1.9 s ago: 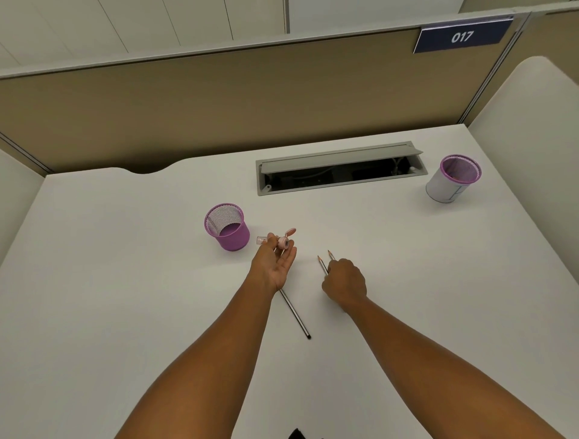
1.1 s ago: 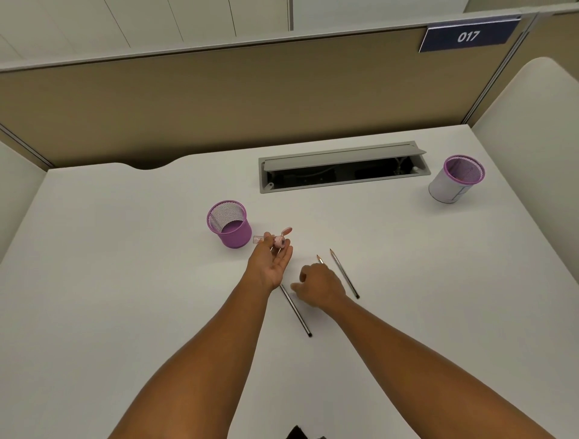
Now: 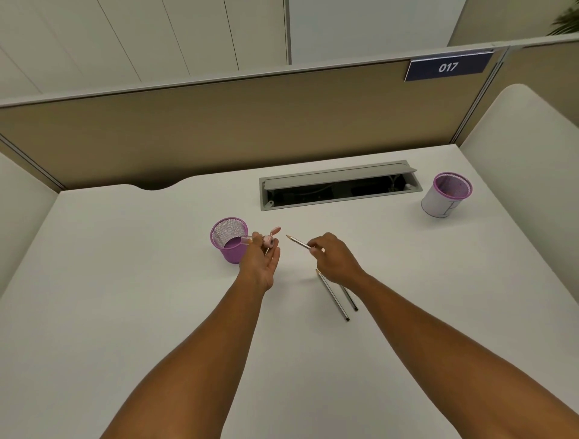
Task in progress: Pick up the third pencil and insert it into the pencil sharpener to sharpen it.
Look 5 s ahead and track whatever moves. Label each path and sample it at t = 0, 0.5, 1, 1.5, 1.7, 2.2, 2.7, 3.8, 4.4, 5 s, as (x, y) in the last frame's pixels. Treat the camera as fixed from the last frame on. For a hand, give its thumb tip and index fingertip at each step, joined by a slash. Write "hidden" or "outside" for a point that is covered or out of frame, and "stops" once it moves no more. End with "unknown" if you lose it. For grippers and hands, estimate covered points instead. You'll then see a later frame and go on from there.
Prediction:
pink pencil sharpener top: (268, 241) (277, 238) (279, 232) (283, 224) (284, 224) (284, 208) (285, 203) (288, 212) (290, 211) (294, 205)
clear sharpener shavings container: (249, 240) (257, 234) (258, 226) (263, 219) (265, 218) (264, 203) (264, 199) (269, 208) (270, 205) (274, 198)
silver striped pencil: (309, 247) (305, 245) (308, 240) (300, 230) (302, 232) (299, 213) (299, 210) (299, 217) (303, 217) (304, 214)
left hand: (261, 234)/(271, 237) (269, 230)/(278, 232) (274, 224)/(281, 226) (278, 219)/(286, 220) (278, 218)/(286, 220) (277, 201)/(285, 202) (277, 196)/(286, 198) (281, 208)/(287, 208) (284, 204)/(292, 205) (286, 198)/(295, 201)
right hand: (314, 249)/(308, 247) (305, 243)/(303, 239) (304, 238)/(305, 236) (308, 227)/(311, 232) (310, 225)/(312, 239) (311, 214)/(315, 222) (307, 208)/(313, 213) (312, 217)/(315, 222) (313, 218)/(315, 223) (309, 212)/(312, 227)

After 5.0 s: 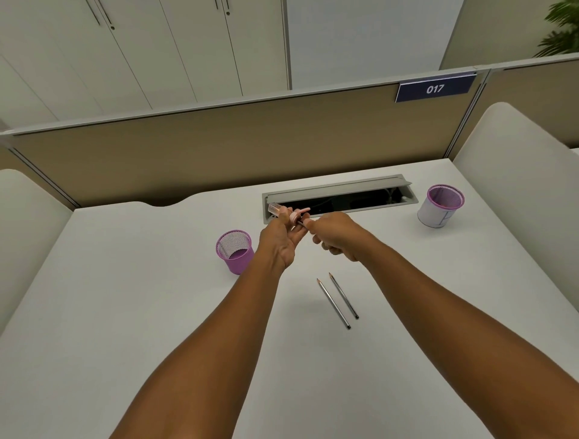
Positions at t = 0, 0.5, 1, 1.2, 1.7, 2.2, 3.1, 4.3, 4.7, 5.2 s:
pink pencil sharpener top: (294, 216) (293, 221) (292, 221) (293, 221) (287, 217) (293, 221) (297, 230) (289, 227) (294, 227) (296, 226)
clear sharpener shavings container: (275, 210) (274, 217) (271, 217) (274, 217) (267, 213) (275, 214) (277, 222) (272, 221) (274, 221) (277, 219)
silver striped pencil: (303, 224) (304, 227) (304, 226) (304, 227) (300, 223) (308, 230) (310, 239) (309, 238) (309, 237) (307, 232)
left hand: (287, 210)/(295, 212) (288, 217)/(293, 217) (286, 217)/(290, 215) (288, 218)/(292, 216) (282, 212)/(284, 211) (287, 215)/(292, 217) (292, 225)/(300, 226) (283, 221)/(289, 221) (286, 222)/(291, 222) (291, 219)/(300, 224)
right hand: (308, 222)/(311, 236) (311, 220)/(313, 237) (315, 228)/(317, 227) (313, 225)/(318, 233) (307, 225)/(314, 224) (318, 229)/(309, 242) (317, 235)/(312, 251) (316, 234)/(320, 249) (316, 237)/(320, 246) (317, 230)/(323, 243)

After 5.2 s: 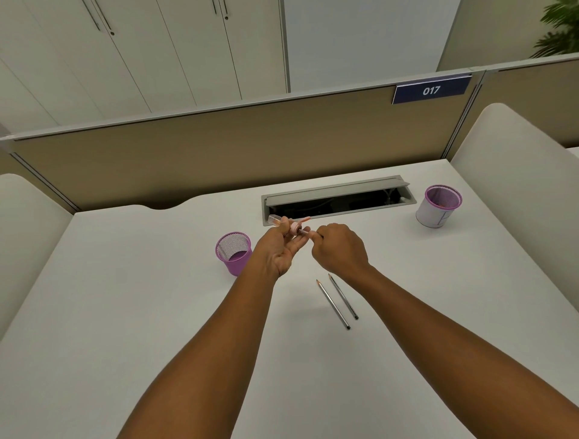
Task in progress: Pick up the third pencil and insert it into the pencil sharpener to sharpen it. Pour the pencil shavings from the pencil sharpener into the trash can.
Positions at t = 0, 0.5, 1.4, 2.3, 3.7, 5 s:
pink pencil sharpener top: (295, 227) (296, 225) (291, 225) (286, 221) (278, 264) (285, 268)
clear sharpener shavings container: (276, 220) (276, 220) (272, 220) (267, 218) (261, 263) (275, 276)
silver striped pencil: (306, 233) (307, 231) (302, 230) (305, 231) (321, 303) (323, 319)
left hand: (290, 221)/(299, 225) (290, 220)/(297, 223) (286, 221)/(286, 219) (283, 221)/(280, 216) (271, 258)/(279, 261) (279, 266)/(286, 270)
right hand: (316, 231)/(322, 243) (314, 230)/(318, 234) (312, 231)/(315, 231) (313, 227)/(318, 242) (321, 299)/(325, 297) (298, 280)/(311, 265)

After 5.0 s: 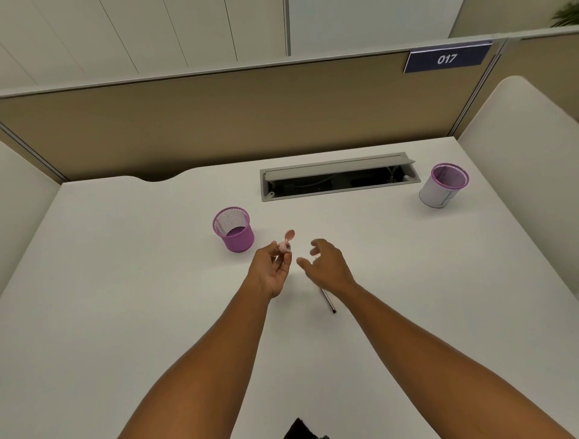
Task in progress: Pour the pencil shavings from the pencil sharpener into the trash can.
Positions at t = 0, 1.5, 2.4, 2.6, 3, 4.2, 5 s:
pink pencil sharpener top: (285, 245) (314, 220) (342, 222) (359, 225) (401, 218) hidden hidden
clear sharpener shavings container: (275, 253) (307, 236) (360, 241) (371, 242) (415, 231) hidden hidden
left hand: (279, 243)/(286, 246) (319, 206)/(329, 224) (342, 203)/(353, 233) (366, 211)/(369, 224) (415, 207)/(403, 217) (485, 181)/(453, 195) (475, 155)/(457, 167)
right hand: (299, 258)/(312, 242) (307, 225)/(323, 204) (337, 235)/(342, 223) (355, 238)/(358, 224) (399, 229)/(396, 222) (464, 198)/(453, 198) (471, 175)/(468, 159)

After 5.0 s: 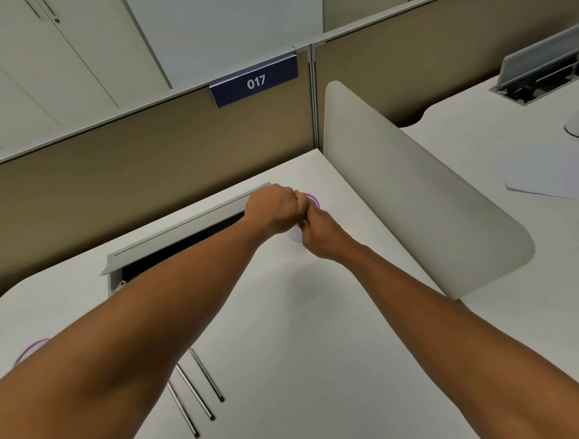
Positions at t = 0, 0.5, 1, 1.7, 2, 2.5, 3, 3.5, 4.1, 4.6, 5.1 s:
pink pencil sharpener top: hidden hidden (297, 199) (286, 208) (286, 208) (289, 206) (289, 206) (286, 205) (284, 202) (267, 203) (230, 225)
clear sharpener shavings container: hidden hidden (310, 201) (306, 204) (306, 199) (307, 194) (306, 196) (309, 194) (315, 201) (299, 209) (256, 226)
left hand: (297, 191)/(284, 211) (295, 193)/(287, 195) (296, 183)/(286, 205) (295, 214)/(289, 200) (295, 213)/(287, 201) (301, 210)/(288, 199) (300, 211)/(288, 200) (295, 209)/(286, 201) (294, 205)/(283, 198) (277, 207)/(267, 199) (241, 231)/(231, 220)
right hand: (300, 217)/(294, 196) (305, 212)/(306, 203) (309, 204)/(312, 186) (307, 213)/(307, 188) (308, 199)/(309, 180) (307, 195)/(311, 180) (306, 197)/(315, 181) (308, 196)/(319, 185) (316, 203)/(325, 194) (304, 215)/(311, 199) (269, 229)/(271, 219)

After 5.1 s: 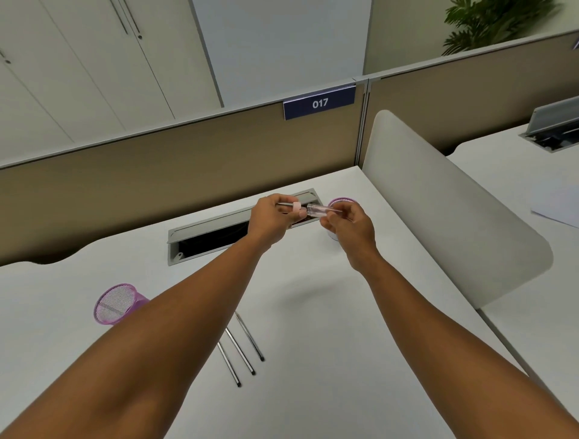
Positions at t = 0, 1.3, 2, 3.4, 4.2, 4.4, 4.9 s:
pink pencil sharpener top: (298, 208) (205, 241) (199, 259) (218, 254) (224, 260) (223, 264) (218, 271)
clear sharpener shavings container: (318, 211) (234, 245) (206, 282) (225, 280) (227, 277) (226, 280) hidden
left hand: (307, 213)/(297, 204) (215, 250)/(214, 230) (205, 280)/(218, 251) (220, 257)/(239, 263) (223, 260)/(236, 252) (224, 264)/(237, 258) (222, 271)/(226, 265)
right hand: (329, 215)/(332, 207) (242, 243)/(239, 242) (187, 251)/(188, 284) (219, 244)/(216, 283) (222, 248)/(215, 276) (222, 247)/(217, 277) (221, 288)/(224, 279)

